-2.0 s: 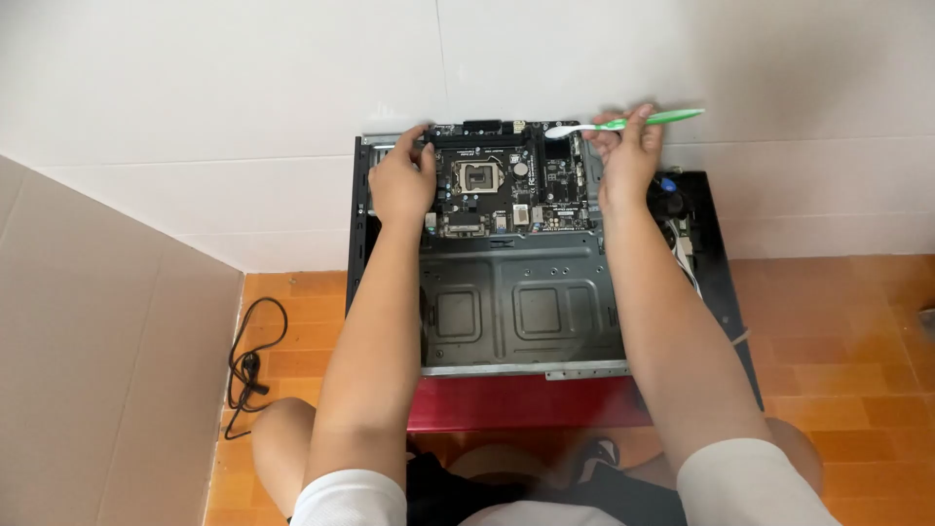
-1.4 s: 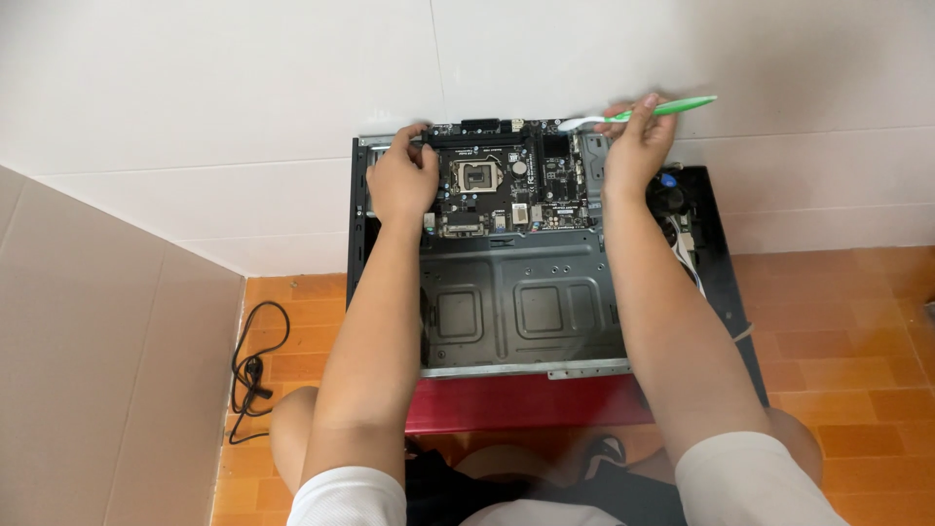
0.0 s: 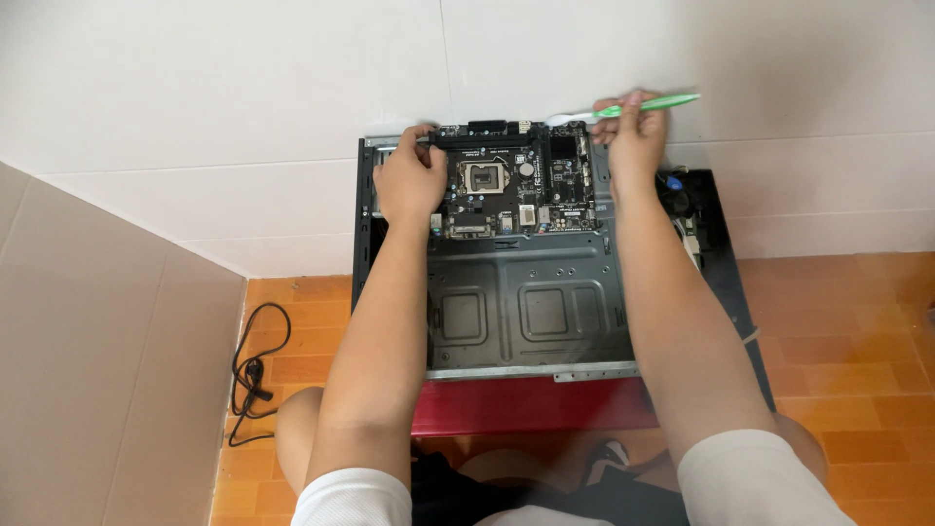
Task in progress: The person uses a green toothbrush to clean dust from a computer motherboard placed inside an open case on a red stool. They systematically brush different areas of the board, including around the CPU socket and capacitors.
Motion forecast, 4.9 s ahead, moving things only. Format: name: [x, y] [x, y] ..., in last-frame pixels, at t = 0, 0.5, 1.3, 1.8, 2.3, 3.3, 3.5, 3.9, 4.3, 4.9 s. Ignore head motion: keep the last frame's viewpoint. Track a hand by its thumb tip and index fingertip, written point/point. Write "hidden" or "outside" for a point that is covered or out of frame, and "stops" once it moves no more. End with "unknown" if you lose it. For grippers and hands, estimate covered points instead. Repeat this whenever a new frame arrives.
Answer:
green and white toothbrush: [622, 110] [641, 110] [634, 114] [636, 113] [630, 113] [632, 118] [639, 119] [620, 121] [626, 120] [643, 119]
right hand: [637, 92]/[624, 98] [657, 92]/[643, 98] [655, 93]/[638, 105] [661, 93]/[640, 106] [654, 93]/[634, 108] [657, 93]/[636, 106] [661, 92]/[640, 103] [638, 96]/[622, 110] [650, 95]/[631, 111] [670, 93]/[644, 103]

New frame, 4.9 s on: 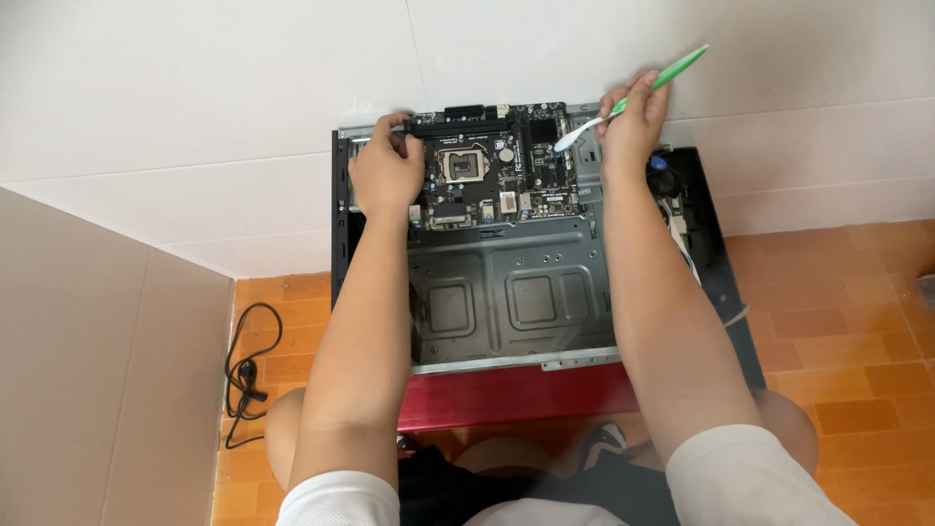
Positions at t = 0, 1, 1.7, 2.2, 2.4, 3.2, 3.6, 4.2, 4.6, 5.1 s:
green and white toothbrush: [630, 99] [585, 110] [590, 106] [592, 105] [580, 113] [581, 100] [548, 122] [578, 106] [584, 102] [585, 98]
right hand: [656, 70]/[630, 82] [597, 76]/[574, 97] [606, 73]/[581, 90] [613, 72]/[583, 89] [589, 78]/[567, 101] [584, 84]/[572, 102] [536, 117]/[540, 128] [582, 90]/[568, 109] [589, 85]/[576, 103] [582, 86]/[573, 101]

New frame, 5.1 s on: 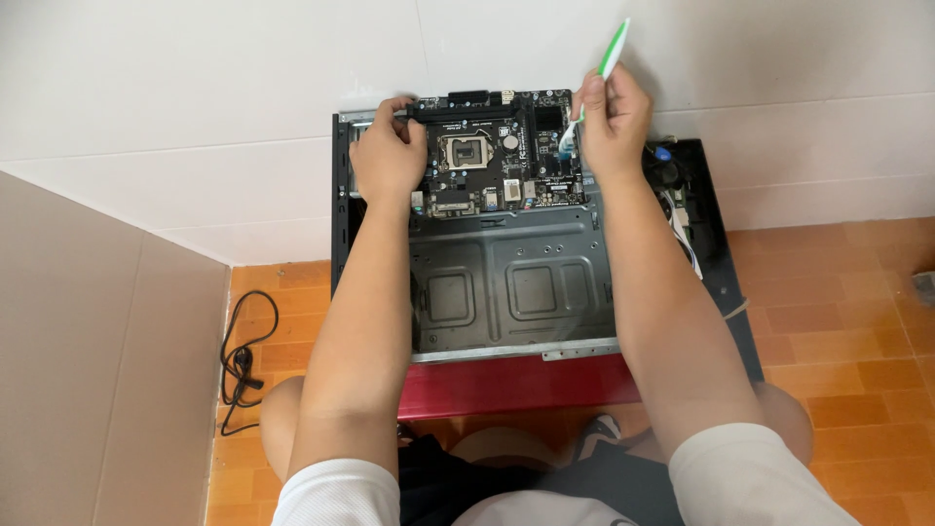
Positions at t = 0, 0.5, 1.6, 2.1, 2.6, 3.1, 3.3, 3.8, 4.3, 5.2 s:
green and white toothbrush: [595, 88] [603, 83] [607, 93] [619, 84] [581, 97] [554, 125] [562, 118] [555, 120] [563, 117] [569, 105]
right hand: [592, 75]/[582, 91] [604, 68]/[589, 82] [618, 62]/[602, 62] [634, 58]/[615, 52] [592, 71]/[569, 66] [552, 104]/[538, 88] [560, 95]/[542, 76] [549, 101]/[539, 73] [561, 94]/[548, 69] [565, 82]/[563, 55]

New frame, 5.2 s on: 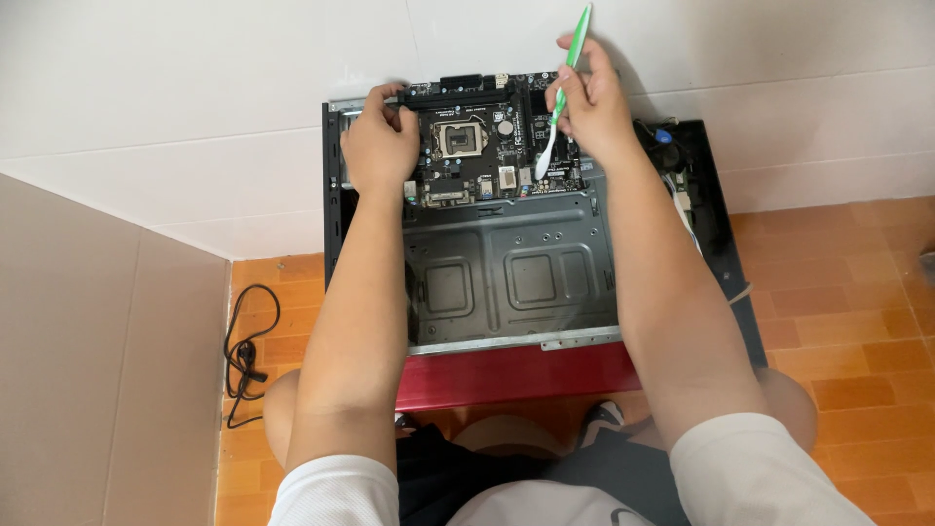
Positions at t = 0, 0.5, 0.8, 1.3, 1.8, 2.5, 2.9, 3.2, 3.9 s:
green and white toothbrush: [564, 92] [583, 83] [576, 90] [578, 84] [569, 90] [595, 84] [607, 81] [600, 88] [613, 81]
right hand: [559, 69]/[557, 40] [580, 55]/[582, 24] [568, 64]/[569, 30] [576, 56]/[576, 32] [561, 59]/[564, 64] [604, 39]/[588, 58] [624, 38]/[605, 56] [617, 40]/[592, 60] [635, 36]/[607, 40]

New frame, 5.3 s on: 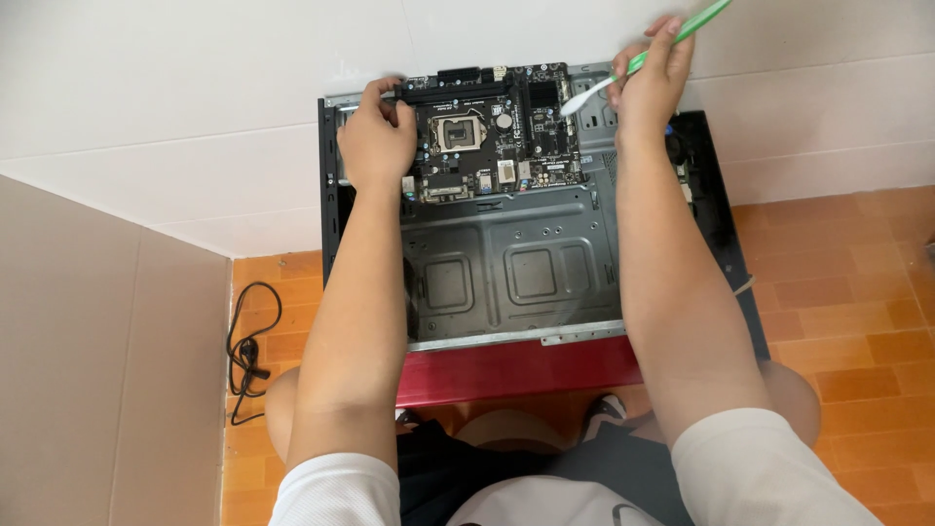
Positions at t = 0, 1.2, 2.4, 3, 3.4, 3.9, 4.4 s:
green and white toothbrush: [644, 57] [646, 50] [611, 56] [620, 53] [611, 58] [608, 56] [644, 47]
right hand: [680, 24]/[648, 34] [669, 24]/[648, 33] [626, 31]/[610, 48] [642, 26]/[623, 43] [628, 32]/[610, 48] [624, 28]/[604, 44] [645, 26]/[646, 22]

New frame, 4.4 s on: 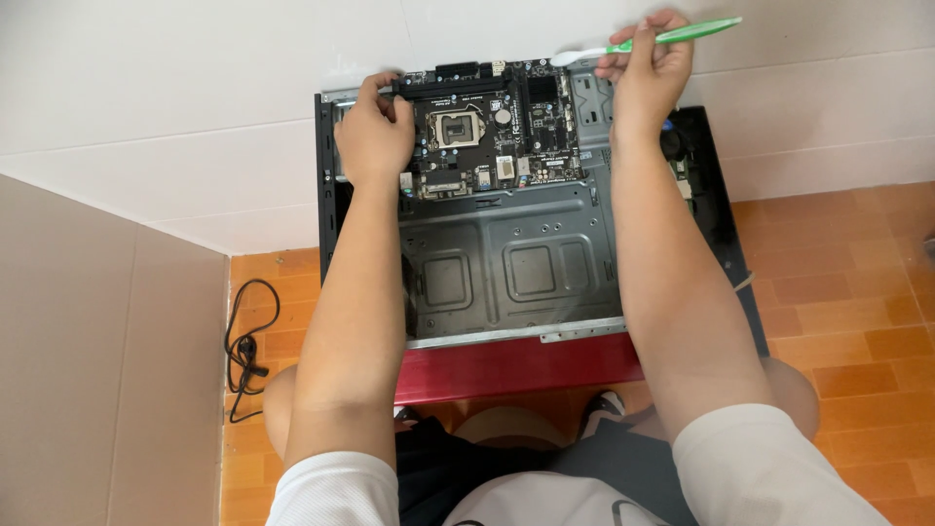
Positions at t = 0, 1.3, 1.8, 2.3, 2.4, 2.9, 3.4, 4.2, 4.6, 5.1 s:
green and white toothbrush: [646, 42] [627, 44] [620, 48] [621, 50] [621, 48] [596, 46] [598, 44] [578, 41] stops
right hand: [647, 21]/[647, 17] [649, 21]/[626, 39] [644, 23]/[620, 43] [645, 20]/[620, 44] [649, 21]/[622, 42] [615, 23]/[593, 43] [618, 21]/[596, 38] [592, 20]/[573, 32] [591, 19]/[579, 29] [584, 25]/[573, 38]

